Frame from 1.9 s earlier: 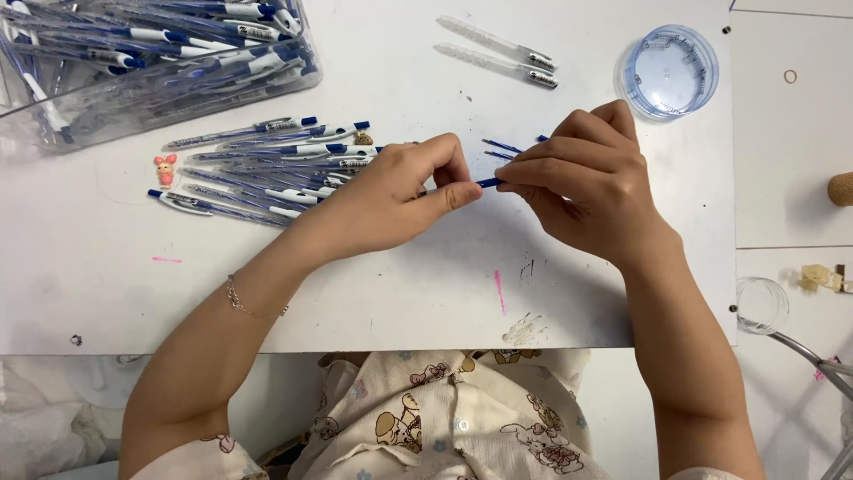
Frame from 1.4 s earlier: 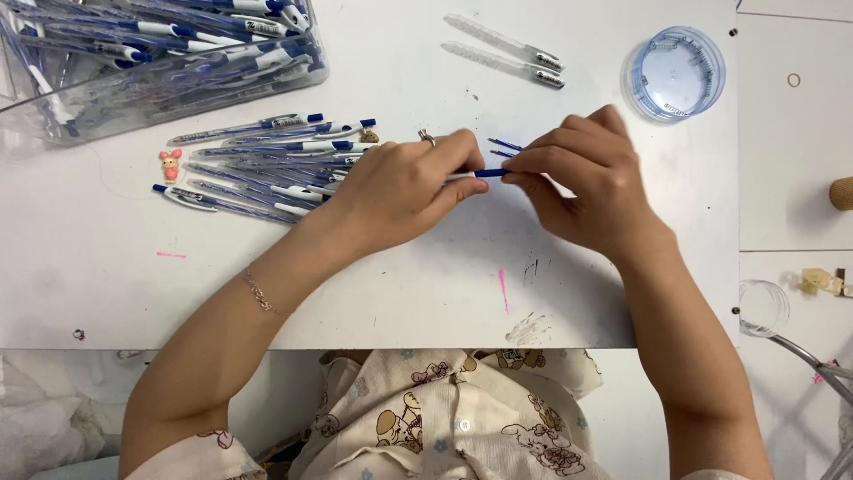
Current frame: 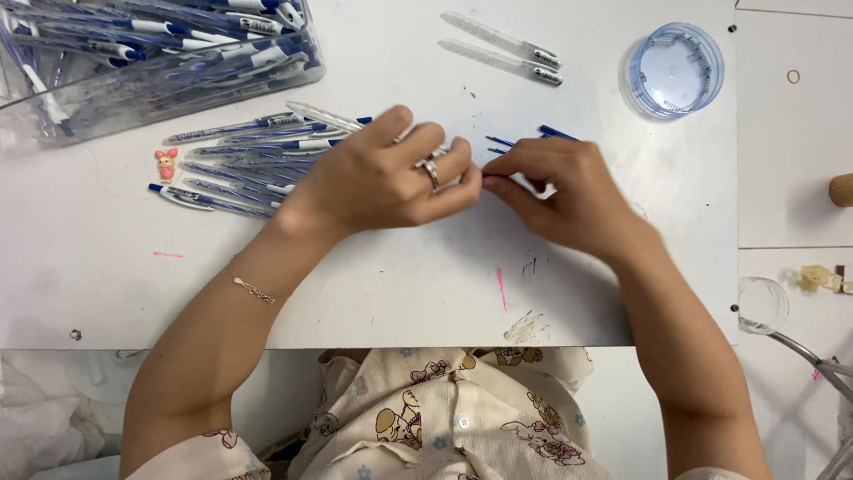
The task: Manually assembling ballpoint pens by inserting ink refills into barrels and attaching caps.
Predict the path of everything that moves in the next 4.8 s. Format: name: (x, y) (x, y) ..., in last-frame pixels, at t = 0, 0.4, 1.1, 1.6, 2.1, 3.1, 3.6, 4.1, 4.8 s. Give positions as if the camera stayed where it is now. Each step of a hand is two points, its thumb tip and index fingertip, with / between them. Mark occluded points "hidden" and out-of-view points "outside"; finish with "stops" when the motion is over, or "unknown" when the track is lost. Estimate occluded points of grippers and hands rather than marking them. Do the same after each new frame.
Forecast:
clear pen barrel with white clip: (352, 125) (298, 92) (394, 159) (381, 126) (449, 136) (497, 78) stops
clear pen barrel with white clip: hidden hidden hidden hidden hidden hidden (406, 159) (287, 86) (336, 104)
blue pen plunger: hidden hidden hidden hidden hidden hidden hidden (569, 112) (561, 131)
left hand: (461, 146)/(455, 161) (420, 95)/(419, 121) (485, 178)/(478, 189) (456, 132)/(484, 137) (454, 126)/(461, 124) (356, 120)/(369, 103) (472, 151)/(458, 157) (427, 97)/(417, 114) (458, 138)/(455, 154)
right hand: (500, 186)/(490, 180) (580, 166)/(580, 158) (508, 153)/(471, 185) (653, 70)/(656, 50) (509, 141)/(508, 138) (519, 124)/(518, 121) (483, 170)/(477, 175) (603, 124)/(603, 115) (581, 136)/(580, 119)

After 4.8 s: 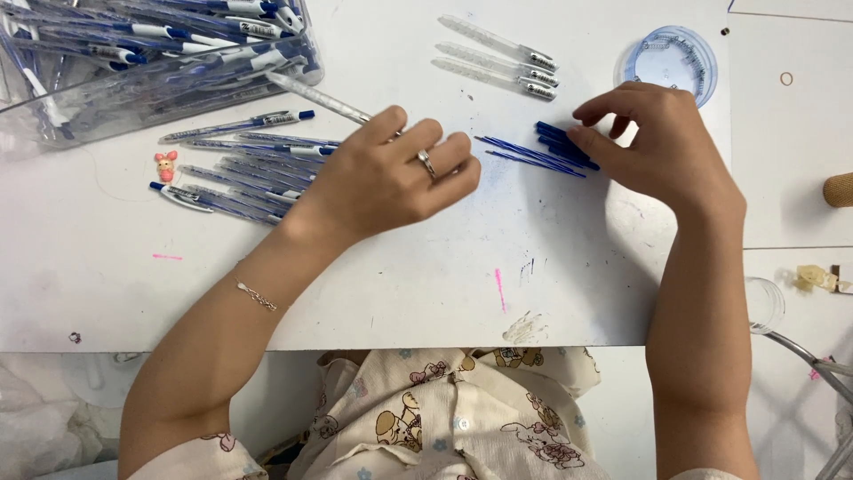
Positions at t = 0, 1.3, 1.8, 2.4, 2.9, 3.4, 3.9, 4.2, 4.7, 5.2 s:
clear pen barrel with white clip: (336, 105) (316, 90) (384, 148) (384, 140) (381, 125) (415, 149) (506, 73) (502, 68) (498, 68) hidden
clear pen barrel with white clip: hidden hidden hidden hidden hidden hidden hidden hidden (359, 129) (397, 149)
blue pen plunger: hidden hidden hidden hidden hidden hidden hidden hidden (429, 112) (459, 133)
left hand: (457, 139)/(454, 155) (452, 130)/(447, 144) (495, 177)/(477, 209) (502, 181)/(481, 201) (478, 169)/(518, 183) (482, 161)/(509, 188) (352, 142)/(351, 131) (359, 152)/(341, 130) (389, 124)/(402, 104) (429, 148)/(474, 137)
right hand: (579, 137)/(578, 121) (576, 164)/(574, 149) (502, 171)/(465, 205) (495, 203)/(485, 210) (671, 66)/(676, 66) (512, 191)/(488, 161) (568, 88)/(565, 67) (562, 91)/(561, 75) (539, 103)/(544, 80) (515, 158)/(515, 156)

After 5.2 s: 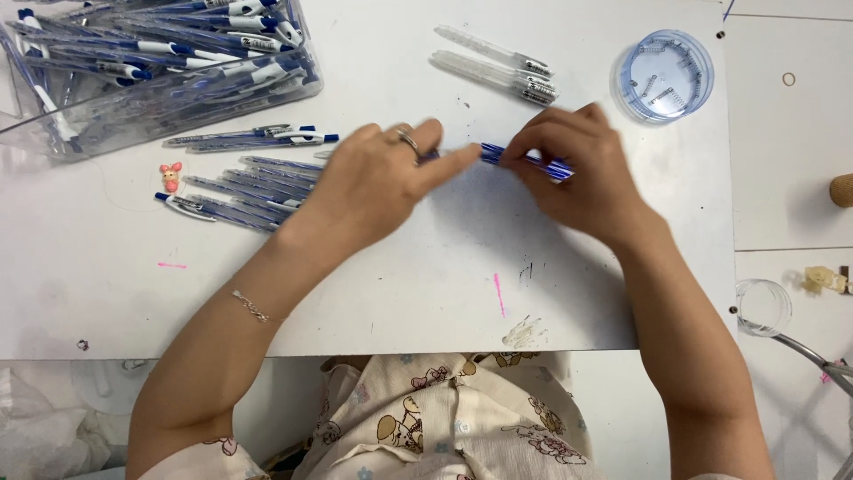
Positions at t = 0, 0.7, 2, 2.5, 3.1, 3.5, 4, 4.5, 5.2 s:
clear pen barrel with white clip: (393, 155) (411, 169) (354, 130) (371, 141) (384, 149) (380, 145) (390, 160) (371, 137) (476, 105)
blue pen plunger: (455, 138) (500, 168) (573, 121) (557, 134) hidden hidden hidden hidden hidden
left hand: (425, 153)/(469, 141) (432, 166)/(483, 152) (386, 126)/(427, 116) (425, 130)/(450, 136) (443, 145)/(468, 150) (448, 153)/(456, 147) (465, 165)/(476, 170) (442, 135)/(456, 133) (408, 136)/(443, 103)
right hand: (510, 161)/(510, 160) (509, 179)/(507, 170) (596, 124)/(592, 114) (584, 139)/(578, 128) (518, 171)/(515, 155) (549, 161)/(543, 149) (498, 149)/(456, 177) (668, 71)/(662, 58) (529, 113)/(525, 106)

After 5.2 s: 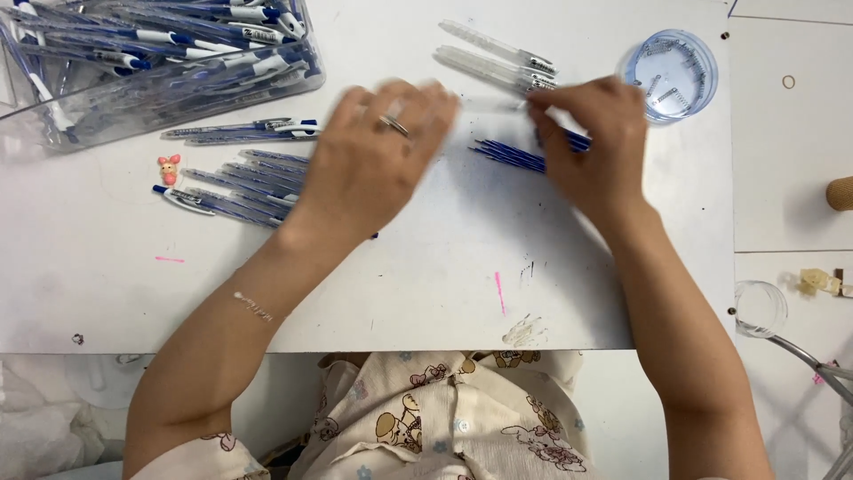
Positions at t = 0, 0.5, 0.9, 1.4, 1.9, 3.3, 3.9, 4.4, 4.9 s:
clear pen barrel with white clip: hidden hidden hidden hidden (396, 173) (375, 153) (401, 165) (380, 141) (434, 157)
blue ink refill: hidden hidden hidden hidden hidden (518, 172) (538, 154) stops
left hand: (411, 134)/(447, 100) (341, 161)/(351, 152) (337, 155)/(345, 143) (304, 152)/(309, 147) (437, 162)/(464, 160) (424, 145)/(452, 142) (472, 177)/(493, 187) (462, 155)/(457, 163) (471, 166)/(500, 161)
right hand: (533, 112)/(529, 105) (551, 79)/(558, 52) (535, 93)/(526, 68) (589, 111)/(598, 63) (483, 181)/(479, 176) (562, 189)/(550, 182) (531, 144)/(476, 174) (681, 78)/(675, 51) (509, 178)/(501, 146)

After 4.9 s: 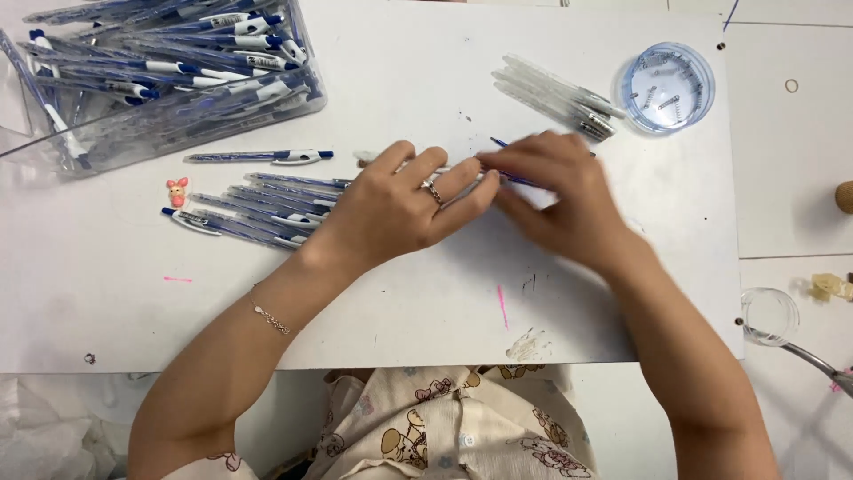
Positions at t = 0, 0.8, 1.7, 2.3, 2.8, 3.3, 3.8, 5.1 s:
clear pen barrel with white clip: (426, 167) (548, 78) hidden hidden hidden hidden hidden hidden
clear pen barrel with white clip: (259, 157) (259, 157) (259, 157) (245, 152) (292, 145) (395, 174) (338, 153) (341, 157)
blue pen plunger: (325, 155) hidden hidden hidden hidden hidden (552, 116) (555, 152)
blue ink refill: hidden hidden hidden hidden hidden hidden (433, 141) (429, 160)
left hand: (462, 174)/(490, 168) (358, 136)/(369, 125) (307, 163)/(321, 137) (293, 163)/(300, 145) (347, 135)/(365, 112) (446, 172)/(459, 165) (417, 134)/(424, 133) (417, 151)/(427, 154)
right hand: (501, 184)/(491, 153) (597, 104)/(592, 90) (525, 148)/(514, 143) (641, 103)/(637, 81) (650, 94)/(640, 71) (483, 191)/(477, 188) (587, 127)/(587, 126) (568, 157)/(564, 143)

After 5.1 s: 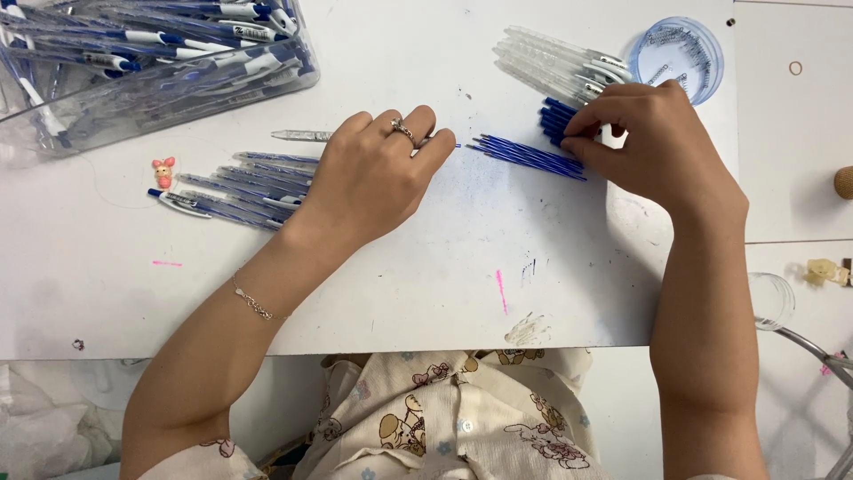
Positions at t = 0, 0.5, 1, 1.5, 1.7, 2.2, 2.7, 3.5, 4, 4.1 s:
clear pen barrel with white clip: (344, 137) (381, 160) (333, 131) (382, 160) (350, 131) (408, 150) (558, 56) hidden hidden hidden
blue and white ballpoint pen: hidden hidden hidden hidden hidden hidden hidden (324, 150) (405, 161) (403, 155)
blue ink refill: (433, 144) (483, 152) (525, 158) hidden hidden hidden hidden hidden hidden hidden
left hand: (421, 134)/(431, 138) (469, 165)/(478, 169) (441, 133)/(436, 152) (483, 181)/(473, 188) (455, 145)/(451, 161) (454, 152)/(487, 145) (395, 122)/(413, 102) (335, 153)/(348, 139) (440, 158)/(473, 153) (438, 155)/(476, 150)
right hand: (575, 145)/(572, 130) (504, 183)/(499, 182) (585, 175)/(585, 166) (495, 158)/(464, 187) (566, 110)/(543, 90) (509, 155)/(502, 121) (602, 81)/(596, 80) (621, 85)/(623, 74) (494, 171)/(496, 171) (491, 173)/(492, 169)

